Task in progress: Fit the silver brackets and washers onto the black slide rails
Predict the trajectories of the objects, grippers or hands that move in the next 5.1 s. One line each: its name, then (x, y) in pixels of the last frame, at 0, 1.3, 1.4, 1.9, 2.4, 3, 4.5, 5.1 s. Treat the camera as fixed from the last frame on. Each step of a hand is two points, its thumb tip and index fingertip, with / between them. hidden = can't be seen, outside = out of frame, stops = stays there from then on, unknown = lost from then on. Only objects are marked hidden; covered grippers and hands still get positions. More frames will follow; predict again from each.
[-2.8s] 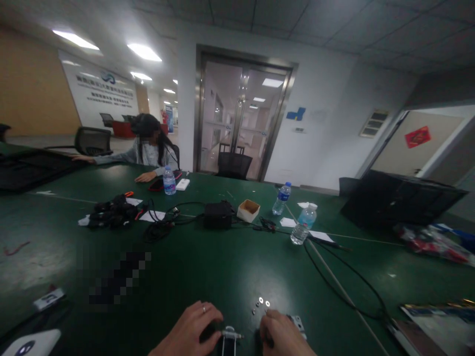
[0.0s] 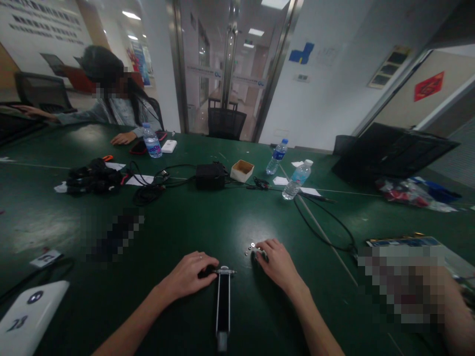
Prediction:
left hand: (213, 276)/(219, 267) (212, 274)/(218, 263) (211, 274)/(218, 263) (220, 284)/(224, 287) (221, 282)/(223, 284) (212, 274)/(217, 272) (212, 274)/(218, 266) (218, 280)/(223, 277)
right hand: (259, 252)/(254, 250) (262, 262)/(262, 265) (262, 264)/(261, 267) (227, 283)/(226, 287) (224, 280)/(226, 280) (239, 274)/(237, 275) (256, 271)/(255, 270) (234, 281)/(231, 285)

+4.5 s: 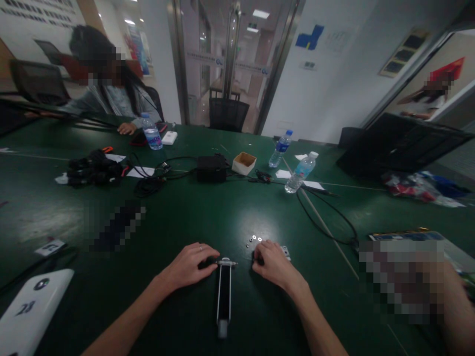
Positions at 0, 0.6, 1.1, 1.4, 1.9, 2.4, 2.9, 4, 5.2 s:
left hand: (214, 265)/(220, 257) (220, 270)/(224, 268) (223, 277)/(225, 278) (214, 269)/(219, 266) (212, 266)/(216, 263) (215, 266)/(219, 262) (215, 267)/(220, 261) (220, 270)/(224, 264) (211, 266)/(214, 263)
right hand: (257, 262)/(256, 262) (235, 272)/(232, 275) (227, 273)/(225, 276) (233, 266)/(228, 266) (239, 266)/(238, 268) (238, 265)/(238, 267) (257, 243)/(254, 239) (231, 265)/(229, 268) (241, 266)/(238, 267)

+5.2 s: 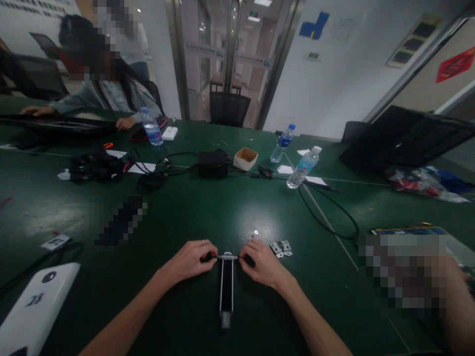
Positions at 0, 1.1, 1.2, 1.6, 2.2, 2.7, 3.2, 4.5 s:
silver metal bracket: (286, 247) (283, 245) (283, 246) (260, 243) (209, 254) (211, 257) (212, 258) (215, 263)
right hand: (243, 260)/(240, 261) (283, 244)/(284, 245) (284, 245)/(283, 248) (265, 241)/(262, 243) (250, 251)/(248, 251) (242, 256)/(241, 258) (241, 258)/(238, 259) (265, 253)/(261, 247)

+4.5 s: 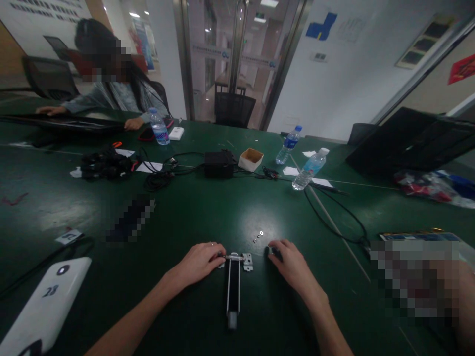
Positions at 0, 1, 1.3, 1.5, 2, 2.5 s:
right hand: (271, 254)/(267, 248) (265, 248)/(262, 247) (257, 243)/(255, 241) (258, 242)/(256, 243) (253, 259)/(247, 261) (249, 257)/(244, 258)

